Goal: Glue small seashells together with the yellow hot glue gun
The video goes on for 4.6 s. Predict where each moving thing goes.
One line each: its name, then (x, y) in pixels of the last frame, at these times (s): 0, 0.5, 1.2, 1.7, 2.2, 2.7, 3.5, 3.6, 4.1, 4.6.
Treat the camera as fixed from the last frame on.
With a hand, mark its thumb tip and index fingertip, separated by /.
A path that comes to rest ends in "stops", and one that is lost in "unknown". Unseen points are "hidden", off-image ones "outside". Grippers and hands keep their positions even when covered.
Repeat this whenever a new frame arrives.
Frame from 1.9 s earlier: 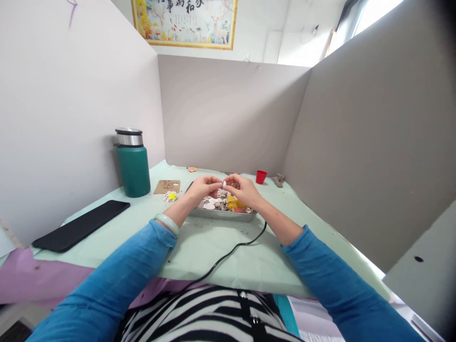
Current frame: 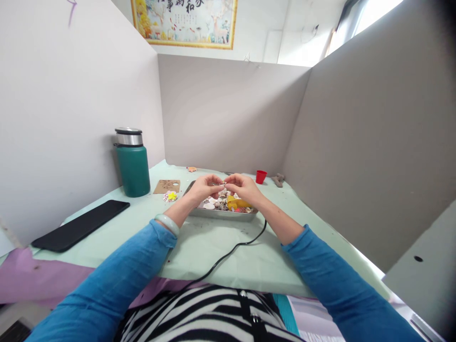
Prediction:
small white seashell cluster: (224, 183) (224, 183) (223, 182) (225, 181) (226, 183) (224, 184) (262, 198) (261, 200) (264, 204) (264, 204)
left hand: (226, 188)/(221, 185) (226, 183)/(222, 179) (225, 186)/(222, 180) (226, 182)/(223, 180) (226, 184)/(223, 183) (224, 182)/(223, 187) (224, 185)/(221, 192) (224, 185)/(221, 192) (223, 184)/(219, 189) (202, 189)/(203, 190)
right hand: (225, 186)/(225, 183) (225, 185)/(226, 183) (227, 186)/(224, 182) (227, 184)/(225, 181) (225, 184)/(228, 185) (226, 186)/(224, 183) (261, 199)/(261, 197) (260, 200)/(260, 198) (263, 197)/(261, 197) (265, 193)/(264, 194)

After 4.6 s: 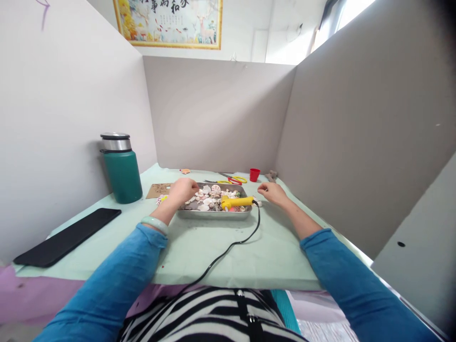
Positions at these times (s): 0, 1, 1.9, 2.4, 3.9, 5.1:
yellow hot glue gun: (234, 202) (234, 202) (229, 202) (230, 188) (234, 175) (231, 179)
tiny dark seashell: hidden hidden hidden hidden (217, 186) (205, 177)
left hand: (196, 191)/(197, 192) (192, 199)/(196, 199) (205, 187)/(206, 184) (204, 185)/(203, 181) (219, 189)/(219, 187) (207, 178)/(205, 176)
right hand: (260, 191)/(258, 192) (258, 192)/(256, 194) (233, 204)/(232, 198) (236, 193)/(236, 193) (224, 187)/(226, 182) (226, 190)/(226, 189)

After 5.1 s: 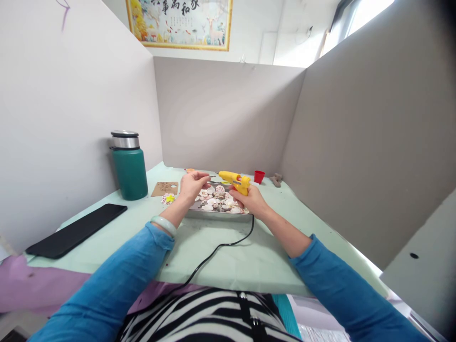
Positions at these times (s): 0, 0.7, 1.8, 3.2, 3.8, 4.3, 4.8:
yellow hot glue gun: (237, 181) (235, 183) (235, 182) (234, 183) (229, 189) stops
right hand: (230, 191)/(231, 190) (228, 195)/(227, 192) (230, 193)/(229, 191) (230, 194)/(229, 191) (233, 199)/(228, 191) (237, 201)/(229, 191) (236, 202)/(229, 191)

